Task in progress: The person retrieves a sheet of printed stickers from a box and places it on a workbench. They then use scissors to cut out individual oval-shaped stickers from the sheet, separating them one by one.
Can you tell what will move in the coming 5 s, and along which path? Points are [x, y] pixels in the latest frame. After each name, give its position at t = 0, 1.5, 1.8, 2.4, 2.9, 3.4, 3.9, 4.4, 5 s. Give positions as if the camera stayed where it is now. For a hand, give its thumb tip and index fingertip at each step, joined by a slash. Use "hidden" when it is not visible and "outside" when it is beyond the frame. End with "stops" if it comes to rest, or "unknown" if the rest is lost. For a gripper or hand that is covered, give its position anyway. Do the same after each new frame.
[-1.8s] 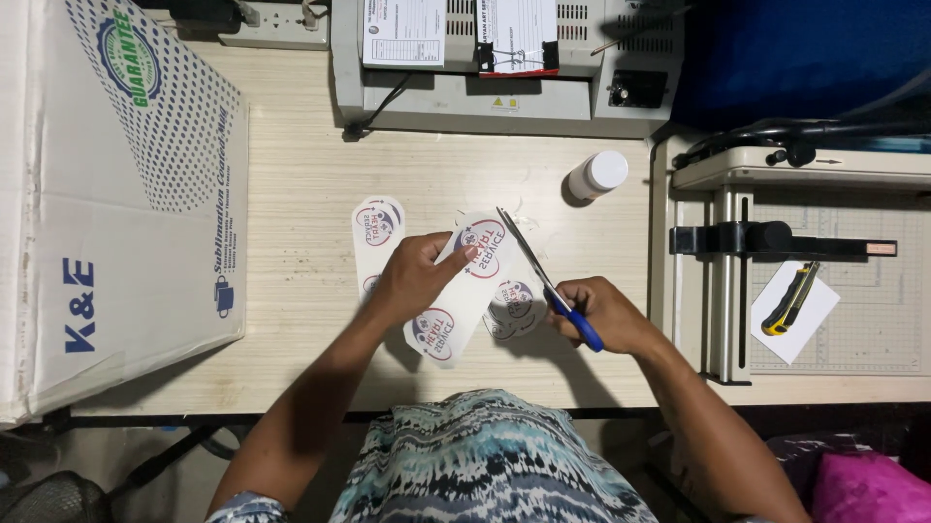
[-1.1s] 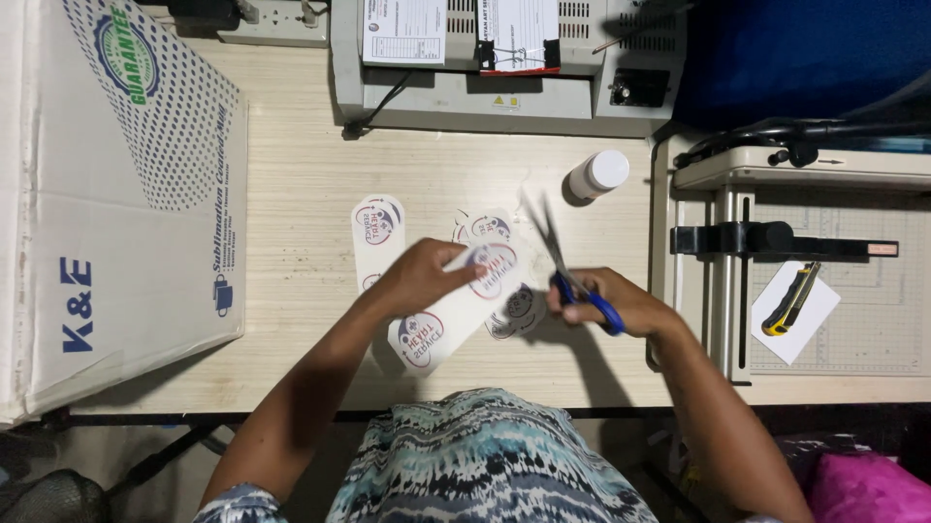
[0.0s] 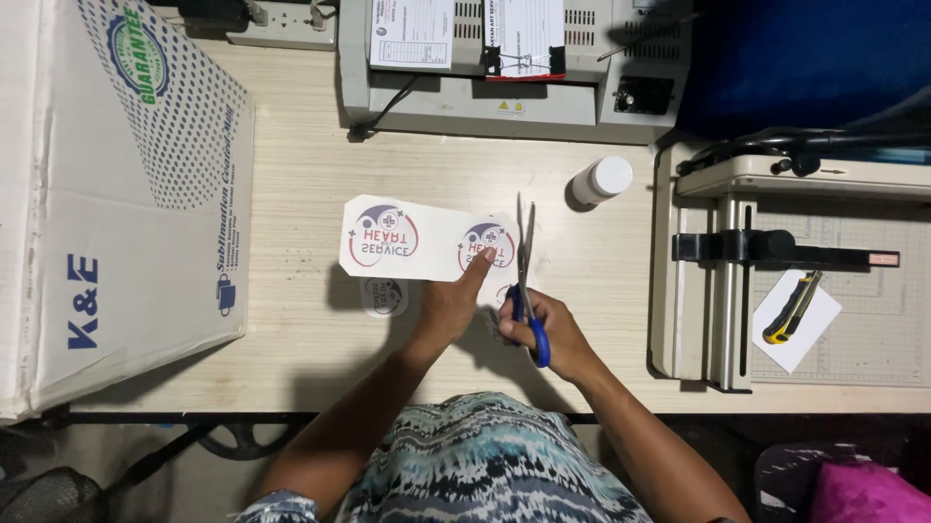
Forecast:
blue-handled scissors: [522, 282] [548, 292] [551, 294] [555, 255] [531, 283] [525, 281] [535, 285] [559, 292] [561, 293]
white sticker strip with two logos: [432, 243] [433, 220] [433, 218] [484, 263] [477, 291] [483, 290] [475, 292] [461, 296] [454, 301]
left hand: [491, 254]/[488, 250] [485, 256]/[482, 249] [486, 258]/[479, 252] [506, 308]/[500, 291] [482, 250]/[485, 260] [490, 253]/[486, 272] [486, 253]/[485, 265] [484, 262]/[444, 284] [483, 269]/[467, 283]
right hand: [501, 326]/[504, 319] [550, 334]/[554, 333] [561, 337]/[557, 331] [528, 297]/[532, 288] [512, 326]/[516, 317] [507, 326]/[515, 321] [529, 326]/[534, 325] [565, 336]/[574, 329] [576, 338]/[578, 331]

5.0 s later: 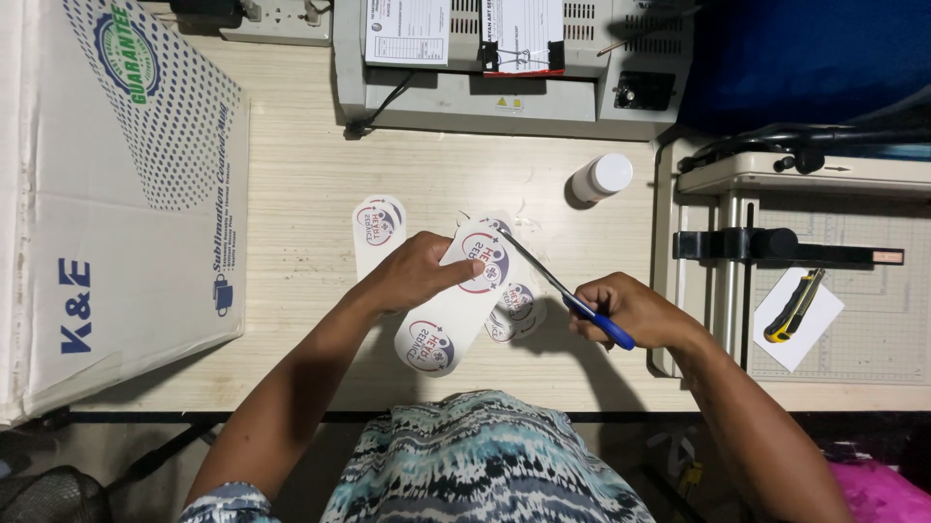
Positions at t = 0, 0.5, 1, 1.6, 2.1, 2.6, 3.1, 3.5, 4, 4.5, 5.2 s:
blue-handled scissors: [563, 292] [549, 240] [565, 238] [518, 286] [518, 285] [532, 289] [545, 294] [548, 297] [558, 281] [577, 265] [583, 256]
white sticker strip with two logos: [455, 301] [472, 329] [455, 257] [421, 245] [424, 247] [424, 234] [427, 224] [429, 221] [389, 236] [379, 255] [379, 255]
left hand: [484, 269]/[468, 282] [506, 299]/[504, 296] [505, 296]/[506, 272] [485, 256]/[483, 250] [490, 257]/[485, 251] [485, 257]/[484, 253] [480, 261]/[476, 256] [481, 263]/[473, 256] [391, 276]/[389, 263] [382, 280]/[354, 249] [509, 263]/[527, 250]
right hand: [578, 337]/[580, 330] [530, 289]/[530, 277] [527, 268]/[526, 273] [499, 331]/[502, 323] [498, 328]/[504, 324] [525, 330]/[528, 327] [549, 336]/[552, 333] [555, 339]/[556, 334] [542, 316]/[568, 312] [557, 292]/[580, 296] [566, 283]/[585, 287]

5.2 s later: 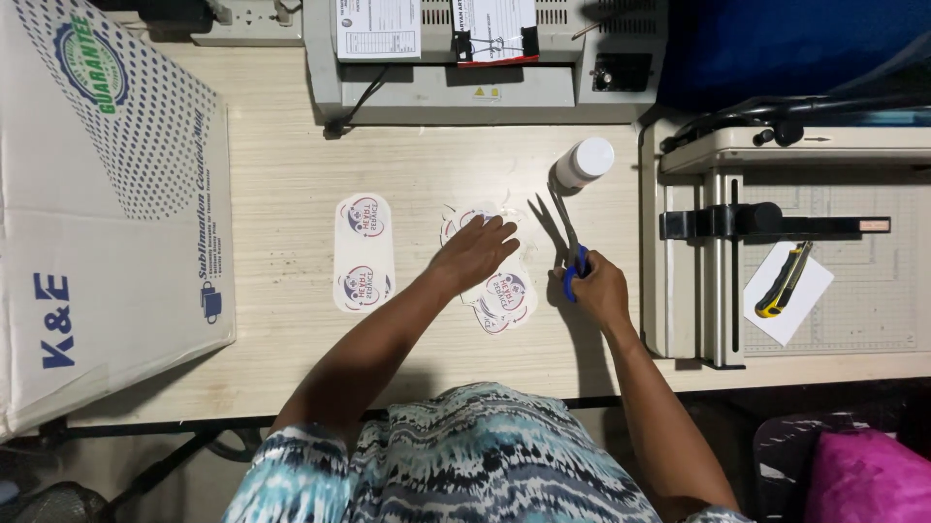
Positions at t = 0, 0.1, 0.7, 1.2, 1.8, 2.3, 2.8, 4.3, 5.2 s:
blue-handled scissors: [572, 243] [574, 242] [574, 241] [573, 242] [572, 240] [572, 235] [563, 227] [560, 210] [505, 267]
white sticker strip with two logos: [492, 261] [492, 261] [495, 263] [498, 259] [512, 265] [493, 247] [501, 252] [430, 230] [409, 231]
left hand: [498, 253]/[515, 240] [498, 253]/[514, 241] [492, 255]/[489, 260] [504, 253]/[498, 247] [507, 254]/[497, 252] [483, 245]/[484, 249] [490, 256]/[480, 260] [488, 259]/[487, 245] [477, 239]/[476, 236]
right hand: [556, 270]/[575, 273] [555, 270]/[572, 270] [555, 270]/[575, 274] [554, 270]/[575, 277] [573, 278]/[578, 272] [537, 259]/[548, 251] [520, 250]/[534, 242] [526, 244]/[531, 237] [484, 311]/[488, 307]

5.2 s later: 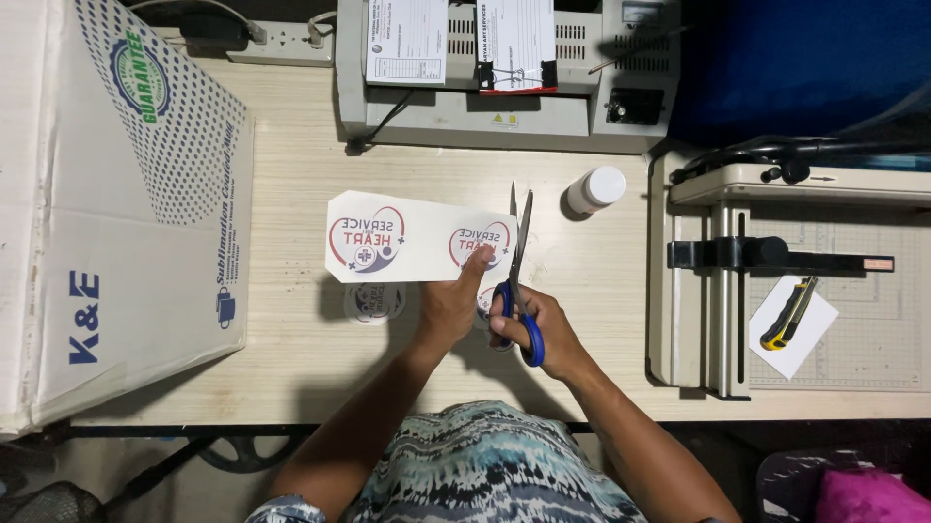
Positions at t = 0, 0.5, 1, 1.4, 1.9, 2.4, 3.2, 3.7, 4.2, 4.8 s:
blue-handled scissors: [514, 279] [518, 280] [529, 283] [538, 288] [545, 294] [534, 272] [524, 279] [531, 280] [550, 286] [562, 290]
white sticker strip with two logos: [422, 240] [420, 232] [422, 215] [424, 208] [430, 208] [482, 279] [477, 289] [469, 287] [457, 287] [448, 297]
left hand: [488, 250]/[487, 248] [486, 248]/[485, 243] [482, 247]/[478, 239] [475, 250]/[473, 243] [475, 260]/[468, 245] [486, 272]/[488, 270] [481, 252]/[484, 266] [476, 249]/[476, 270] [475, 252]/[467, 273] [475, 259]/[466, 276]
right hand: [491, 321]/[495, 318] [502, 321]/[506, 322] [522, 325]/[526, 323] [537, 328]/[543, 326] [542, 339]/[549, 334] [510, 312]/[516, 304] [503, 319]/[512, 318] [522, 319]/[525, 319] [548, 324]/[555, 323] [569, 329]/[578, 325]

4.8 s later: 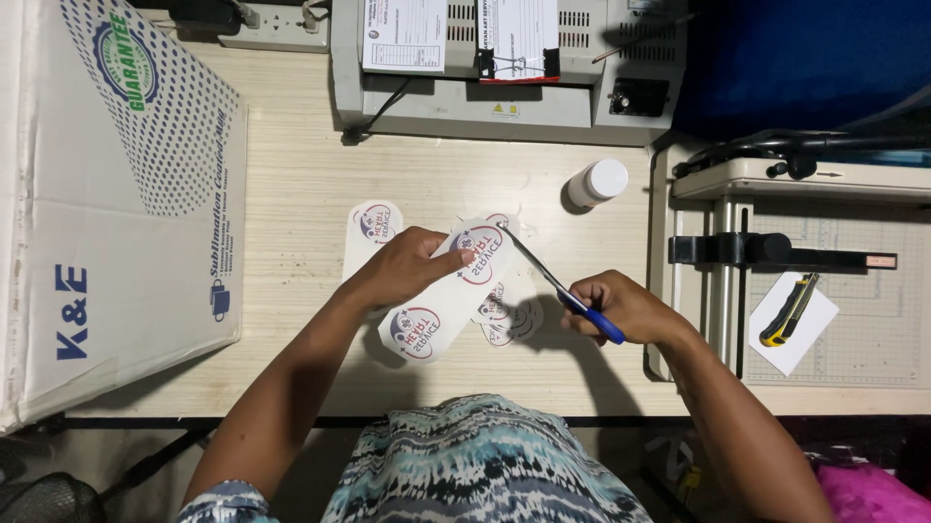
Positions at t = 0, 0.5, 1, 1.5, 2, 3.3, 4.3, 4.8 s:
blue-handled scissors: [561, 288] [543, 245] [537, 253] [516, 289] [516, 287] [553, 291] [528, 277] [525, 277]
white sticker strip with two logos: [447, 293] [475, 327] [437, 260] [425, 247] [425, 246] [427, 221] [472, 267] [478, 284]
left hand: [475, 256]/[465, 273] [494, 272]/[502, 300] [494, 273]/[499, 264] [484, 256]/[481, 254] [485, 255]/[485, 251] [478, 259]/[477, 250] [467, 239]/[482, 245] [479, 251]/[485, 267]
right hand: [568, 327]/[576, 323] [525, 294]/[531, 286] [504, 285]/[509, 285] [497, 333]/[501, 325] [498, 331]/[501, 324] [559, 335]/[560, 329] [506, 318]/[512, 311] [506, 321]/[514, 316]

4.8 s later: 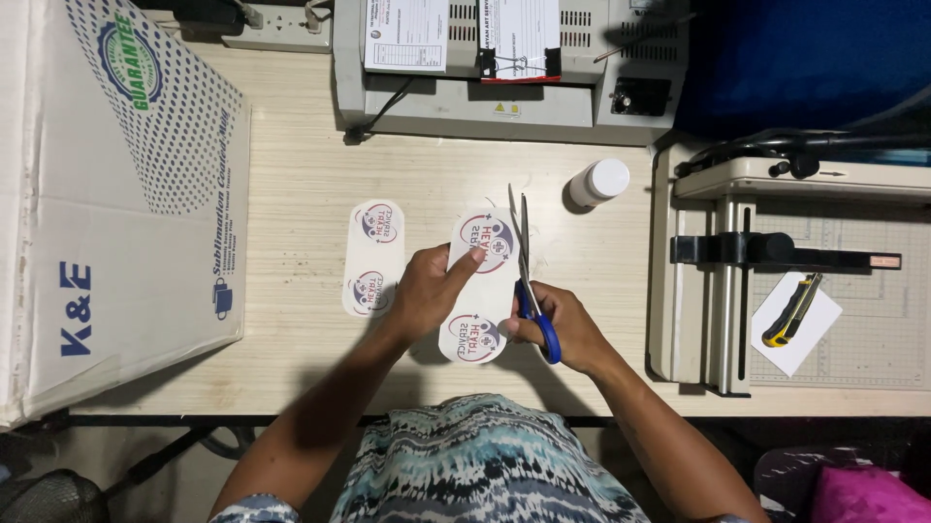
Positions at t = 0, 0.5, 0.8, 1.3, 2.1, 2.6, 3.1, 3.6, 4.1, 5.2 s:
blue-handled scissors: [525, 279] [526, 279] [530, 282] [552, 288] [567, 292] [528, 256] [573, 262] [570, 258] [573, 260] [566, 244]
white sticker strip with two logos: [479, 286] [481, 287] [473, 288] [458, 294] [446, 299] [467, 295] [377, 265] stops
left hand: [480, 253]/[485, 270] [481, 254]/[483, 273] [479, 253]/[481, 273] [473, 259]/[449, 285] [468, 266]/[463, 282] [461, 280]/[467, 278] [365, 262]/[355, 255] [466, 255]/[452, 230] [496, 244]/[484, 214] [500, 277]/[501, 263]
right hand: [507, 323]/[514, 318] [506, 321]/[514, 321] [521, 323]/[524, 321] [554, 328]/[561, 327] [573, 337]/[580, 329] [498, 289]/[504, 288] [550, 291]/[572, 289] [561, 287]/[579, 276] [567, 291]/[581, 278] [530, 280]/[540, 269]

